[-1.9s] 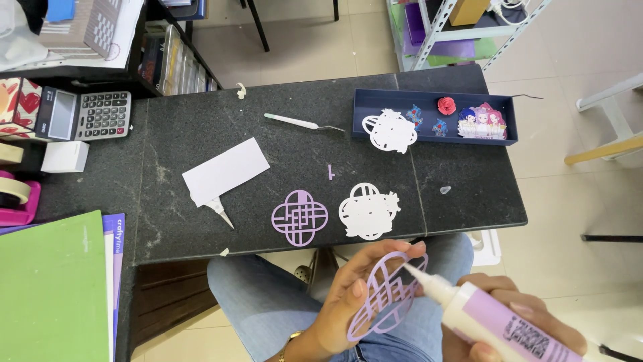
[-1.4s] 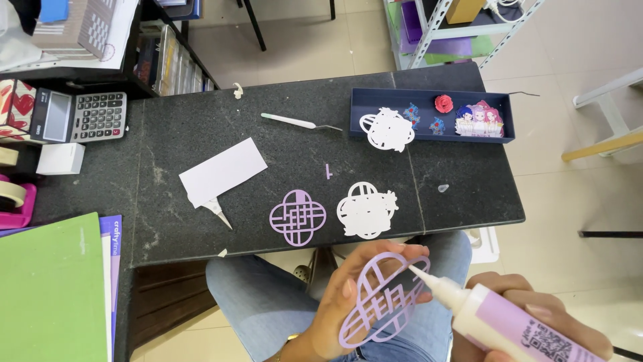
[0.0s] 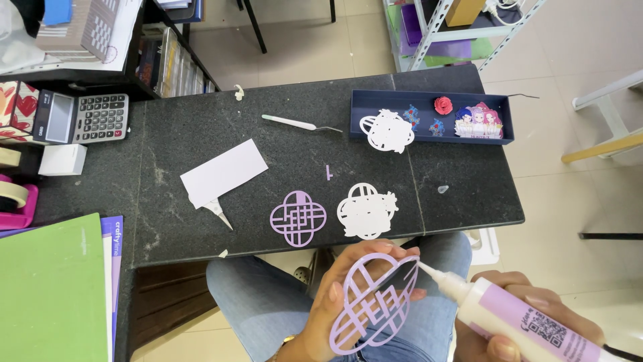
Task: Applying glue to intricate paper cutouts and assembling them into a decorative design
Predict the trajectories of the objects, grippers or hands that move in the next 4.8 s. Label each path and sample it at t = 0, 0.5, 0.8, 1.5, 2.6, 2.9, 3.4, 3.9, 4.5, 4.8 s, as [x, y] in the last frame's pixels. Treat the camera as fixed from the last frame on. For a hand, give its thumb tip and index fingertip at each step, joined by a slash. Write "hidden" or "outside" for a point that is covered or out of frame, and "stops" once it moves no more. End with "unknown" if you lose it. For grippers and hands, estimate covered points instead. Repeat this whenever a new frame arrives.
white glue bottle with lilac label: [512, 319] [508, 326] [495, 332] [498, 333] [518, 328] [510, 329] [499, 336] [474, 345] [469, 343] [463, 342]
left hand: [336, 288]/[389, 252] [330, 289]/[384, 254] [332, 287]/[384, 253] [333, 290]/[387, 256] [324, 287]/[382, 254] [323, 285]/[380, 250] [323, 285]/[379, 251] [322, 284]/[379, 248] [336, 294]/[390, 255] [339, 294]/[392, 255]
right hand: [507, 336]/[540, 305] [503, 346]/[540, 315] [482, 348]/[526, 322] [489, 352]/[532, 324] [517, 350]/[550, 315] [502, 352]/[539, 316] [477, 355]/[523, 317] [516, 349]/[488, 332] [502, 328]/[487, 343] [496, 328]/[485, 341]

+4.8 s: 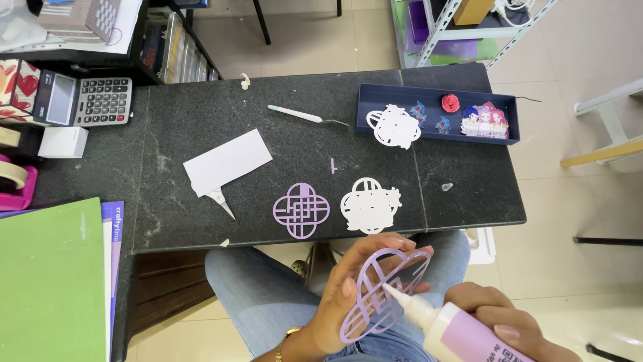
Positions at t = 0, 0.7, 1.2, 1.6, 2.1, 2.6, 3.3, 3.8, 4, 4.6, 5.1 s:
large lilac lattice paper cutout: [384, 295] [373, 282] [377, 288] [376, 287] [379, 288] stops
white glue bottle with lilac label: [466, 337] [458, 340] [471, 339] [469, 337] [452, 341] [454, 341] [460, 341] [444, 346] [443, 344] [453, 341] [430, 356]
left hand: [349, 284]/[401, 248] [333, 271]/[385, 235] [339, 277]/[390, 241] [337, 276]/[387, 239] [345, 279]/[394, 244] [347, 280]/[396, 245] [348, 281]/[397, 242] [348, 280]/[396, 242] [351, 283]/[397, 245] stops
right hand: [500, 324]/[487, 337] [489, 333]/[465, 329] [490, 335]/[484, 337] [447, 343]/[475, 336] [487, 336]/[475, 341] [486, 343]/[477, 337] [487, 325]/[476, 342] [479, 353]/[471, 345] [479, 361]/[480, 346] [488, 335]/[469, 342] [466, 351]/outside

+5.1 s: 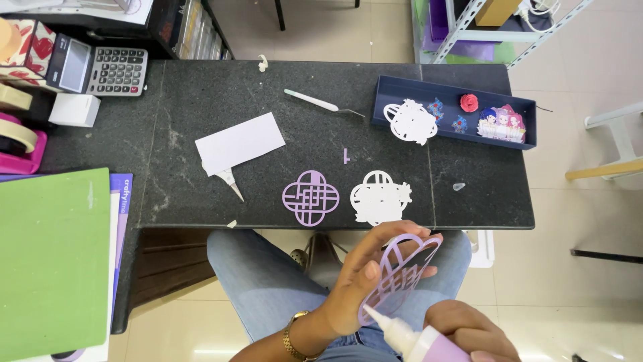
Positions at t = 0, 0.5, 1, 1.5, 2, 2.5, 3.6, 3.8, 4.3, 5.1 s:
large lilac lattice paper cutout: [399, 278] [397, 275] [392, 270] [390, 269] [388, 269] [389, 272] stops
white glue bottle with lilac label: [437, 350] [437, 354] [440, 353] [456, 348] [454, 349] [451, 347] [458, 343] [454, 346] [441, 353] [472, 340]
left hand: [374, 268]/[414, 232] [377, 266]/[413, 232] [362, 263]/[406, 224] [352, 258]/[402, 222] [350, 257]/[400, 223] [353, 261]/[402, 225] stops
right hand: [475, 348]/[466, 359] [474, 353]/outside [474, 348]/outside [480, 341]/[470, 343] [490, 346]/[476, 350] [489, 355]/[481, 350] [484, 341]/[476, 342] [492, 342]/[478, 345] [478, 349]/[464, 354] [441, 344]/[494, 336]

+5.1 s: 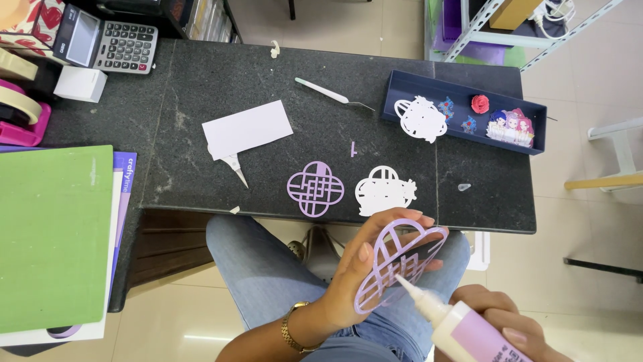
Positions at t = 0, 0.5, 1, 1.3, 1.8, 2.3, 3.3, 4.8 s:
large lilac lattice paper cutout: [399, 264] [398, 264] [399, 264] [401, 264] [394, 256] [394, 258] [393, 262] [386, 256]
white glue bottle with lilac label: [474, 335] [467, 337] [471, 339] [464, 341] [488, 341] [483, 335] [522, 329] [525, 349]
left hand: [366, 250]/[414, 219] [365, 251]/[414, 221] [365, 248]/[413, 220] [365, 245]/[415, 218] [352, 219]/[409, 207] [351, 228]/[406, 210] [351, 227]/[408, 213] [346, 214]/[410, 201]
right hand: [442, 338]/[497, 332] [439, 344]/[493, 342] [431, 346]/[483, 330] [442, 349]/[476, 341] [449, 330]/[494, 334] [453, 341]/[497, 324] [518, 338]/[562, 323] [483, 321]/[556, 342]

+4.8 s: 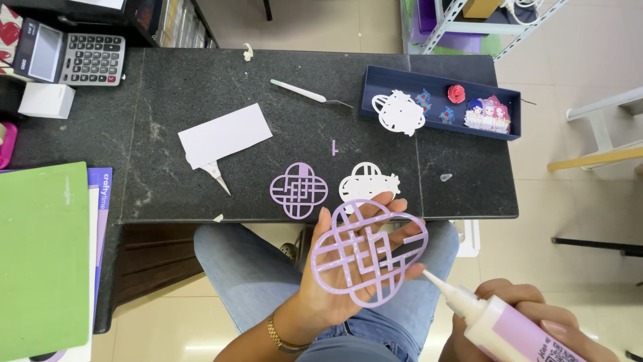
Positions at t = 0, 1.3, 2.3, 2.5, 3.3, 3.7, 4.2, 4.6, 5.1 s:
large lilac lattice paper cutout: [369, 252] [360, 251] [361, 253] [362, 254] [359, 253] stops
white glue bottle with lilac label: [509, 334] [479, 326] [477, 330] [494, 327] [467, 331] [467, 333] [465, 334] [451, 339] [464, 334]
left hand: [326, 213]/[390, 195] [315, 215]/[383, 210] [316, 218]/[382, 212] [318, 217]/[383, 213] [317, 216]/[382, 213] [320, 216]/[383, 212] [319, 215]/[382, 212] [311, 214]/[376, 206] [312, 215]/[377, 209]
right hand: [468, 309]/[538, 324] [455, 320]/[507, 306] [454, 342]/[502, 311] [483, 328]/[534, 321] [436, 338]/[483, 317] [435, 345]/[493, 321] [434, 338]/[490, 318] [442, 346]/[474, 329] [436, 343]/[490, 318]

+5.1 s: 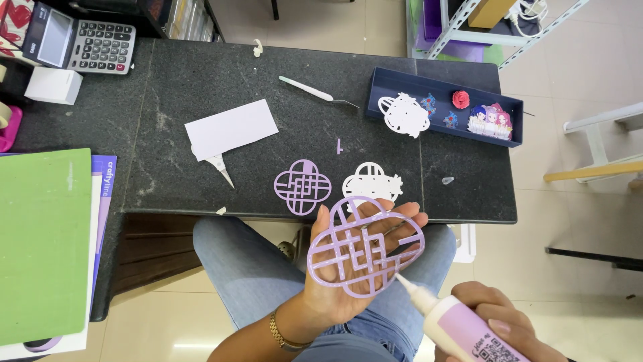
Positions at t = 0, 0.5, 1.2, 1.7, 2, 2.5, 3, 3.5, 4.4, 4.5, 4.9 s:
large lilac lattice paper cutout: [366, 246] [368, 249] [369, 254] [363, 248] [363, 248] [362, 249] [364, 252] [357, 246] [359, 247] [359, 246] [353, 244]
white glue bottle with lilac label: [467, 332] [450, 333] [420, 344] [416, 343] [424, 342] [440, 338] [445, 338] [432, 339] [455, 331] [449, 333] [445, 330]
left hand: [323, 209]/[388, 205] [324, 219]/[389, 210] [328, 233]/[388, 215] [320, 227]/[380, 208] [318, 226]/[378, 207] [315, 225]/[378, 207] [318, 226]/[379, 208] [312, 221]/[374, 205] [314, 221]/[377, 206] [314, 220]/[377, 204] [307, 220]/[369, 202]
right hand: [438, 341]/[494, 317] [420, 332]/[469, 327] [448, 353]/[448, 343] [441, 342]/[439, 341] [439, 349]/[449, 339] [416, 348]/[466, 332] [442, 358]/[476, 342] [446, 341]/[451, 338] [419, 337]/[478, 325] [418, 344]/[479, 326] [421, 331]/[471, 320]

